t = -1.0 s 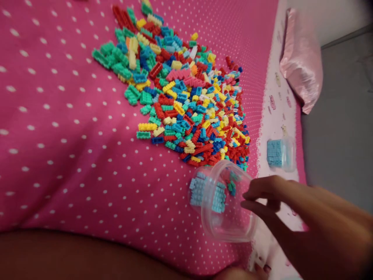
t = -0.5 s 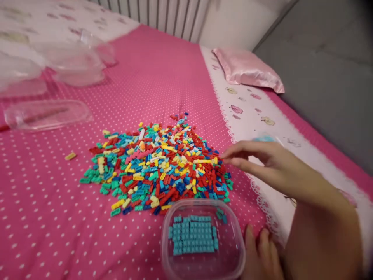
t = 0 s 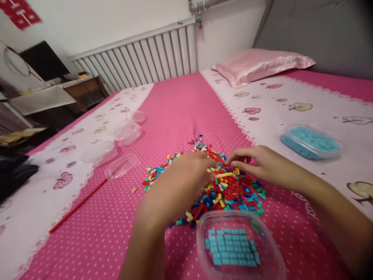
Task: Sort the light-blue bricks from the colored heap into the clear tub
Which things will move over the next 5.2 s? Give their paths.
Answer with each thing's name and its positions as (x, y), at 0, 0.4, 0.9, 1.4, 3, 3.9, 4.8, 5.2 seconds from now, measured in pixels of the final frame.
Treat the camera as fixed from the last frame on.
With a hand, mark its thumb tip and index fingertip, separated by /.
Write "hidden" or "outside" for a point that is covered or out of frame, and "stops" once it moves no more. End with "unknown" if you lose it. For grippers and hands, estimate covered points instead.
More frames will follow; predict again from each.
clear plastic tub with rows of light-blue bricks: (238, 249) (238, 249) (238, 249) (238, 249) (238, 249) (238, 249) (238, 249) (242, 240)
right hand: (231, 165)/(228, 169) (235, 165)/(232, 169) (242, 167)/(235, 167) (245, 169)/(236, 168) (261, 193)/(248, 191) (262, 191)/(247, 194) (262, 194)/(246, 193) (258, 194)/(243, 190)

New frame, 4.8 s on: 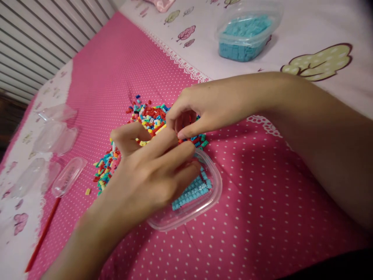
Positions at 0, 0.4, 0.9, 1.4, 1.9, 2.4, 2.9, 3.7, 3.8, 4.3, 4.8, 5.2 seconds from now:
clear plastic tub with rows of light-blue bricks: (188, 191) (189, 188) (183, 183) (180, 183) (181, 183) (179, 184) stops
left hand: (194, 160)/(185, 167) (179, 191)/(190, 172) (218, 212)/(191, 166) (198, 199)/(192, 166) (189, 197)/(194, 167) (202, 198)/(192, 164) (184, 199)/(191, 165) (183, 197)/(194, 165) (186, 196)/(195, 164) (187, 194)/(201, 165) (194, 192)/(208, 171) (192, 191)/(206, 169)
right hand: (183, 136)/(173, 143) (182, 138)/(172, 142) (182, 143)/(174, 146) (184, 143)/(177, 147) (184, 144)/(175, 145) (185, 144)/(175, 145) (185, 143)/(175, 144) (186, 144)/(177, 145) stops

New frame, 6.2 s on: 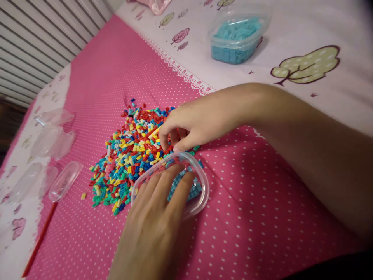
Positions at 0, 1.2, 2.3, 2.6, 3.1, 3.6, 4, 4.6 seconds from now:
clear plastic tub with rows of light-blue bricks: (171, 188) (172, 188) (171, 189) (171, 190) (170, 190) (170, 190) (165, 199) (173, 210)
left hand: (179, 200)/(194, 174) (180, 202)/(195, 174) (182, 207)/(195, 181) (177, 207)/(189, 178) (171, 209)/(180, 176) (177, 208)/(182, 175) (168, 235)/(118, 180) (159, 231)/(117, 200)
right hand: (178, 151)/(168, 151) (177, 151)/(169, 151) (178, 149)/(170, 151) (178, 150)/(170, 152) (177, 148)/(169, 153) (178, 148)/(171, 152) (179, 203)/(155, 175) (173, 207)/(151, 184)

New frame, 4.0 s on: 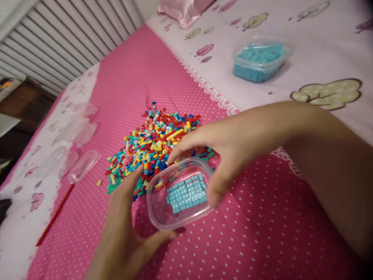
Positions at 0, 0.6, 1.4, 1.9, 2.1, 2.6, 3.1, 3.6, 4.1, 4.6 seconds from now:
clear plastic tub with rows of light-blue bricks: (181, 194) (189, 204) (179, 193) (168, 173) (174, 176) (183, 210) (185, 210) (187, 208) stops
left hand: (178, 228)/(143, 171) (171, 222)/(145, 186) (182, 209)/(146, 185) (179, 193)/(138, 173) (181, 199)/(142, 173) (181, 240)/(146, 193) (177, 230)/(185, 222) (171, 232)/(184, 222) (176, 226)/(186, 212) (174, 225)/(187, 213)
right hand: (198, 198)/(174, 171) (192, 200)/(169, 179) (162, 178)/(155, 160) (137, 139)/(132, 140) (149, 149)/(144, 152) (163, 168)/(171, 169) (195, 195)/(207, 200) (199, 192)/(214, 200) (201, 187)/(216, 201) (195, 185)/(200, 189)

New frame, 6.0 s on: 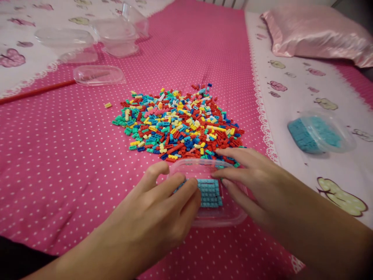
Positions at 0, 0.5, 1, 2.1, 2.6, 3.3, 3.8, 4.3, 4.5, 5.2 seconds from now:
left hand: (197, 201)/(198, 196) (195, 200)/(194, 198) (196, 201)/(198, 197) (210, 204)/(211, 195) (210, 205)/(211, 197) (215, 212)/(206, 218) (215, 210)/(206, 216) (215, 211)/(204, 216) (213, 210)/(201, 217) (218, 214)/(204, 216)
right hand: (228, 174)/(220, 187) (231, 174)/(217, 183) (228, 181)/(225, 197) (231, 178)/(225, 192) (230, 189)/(226, 204) (231, 187)/(227, 202) (231, 184)/(224, 195) (234, 186)/(217, 183) (224, 180)/(214, 182) (228, 177)/(214, 182)

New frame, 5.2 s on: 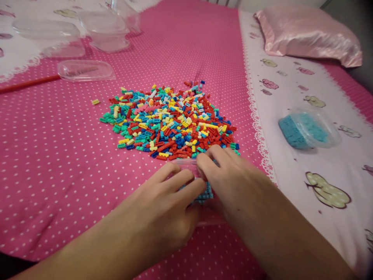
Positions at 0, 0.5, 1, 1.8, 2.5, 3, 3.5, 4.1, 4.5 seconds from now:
left hand: (207, 212)/(194, 215) (209, 210)/(194, 214) (200, 201)/(197, 209) (189, 210)/(197, 209) (183, 207)/(196, 211) (194, 208)/(193, 205) (192, 203)/(192, 204) (196, 206)/(200, 201) (196, 206)/(201, 203)
right hand: (219, 175)/(204, 179) (217, 175)/(199, 177) (221, 185)/(205, 185) (216, 182)/(205, 186) (217, 180)/(205, 185) (210, 169)/(204, 179) (223, 169)/(211, 177) (225, 175)/(208, 177) (219, 176)/(207, 182)

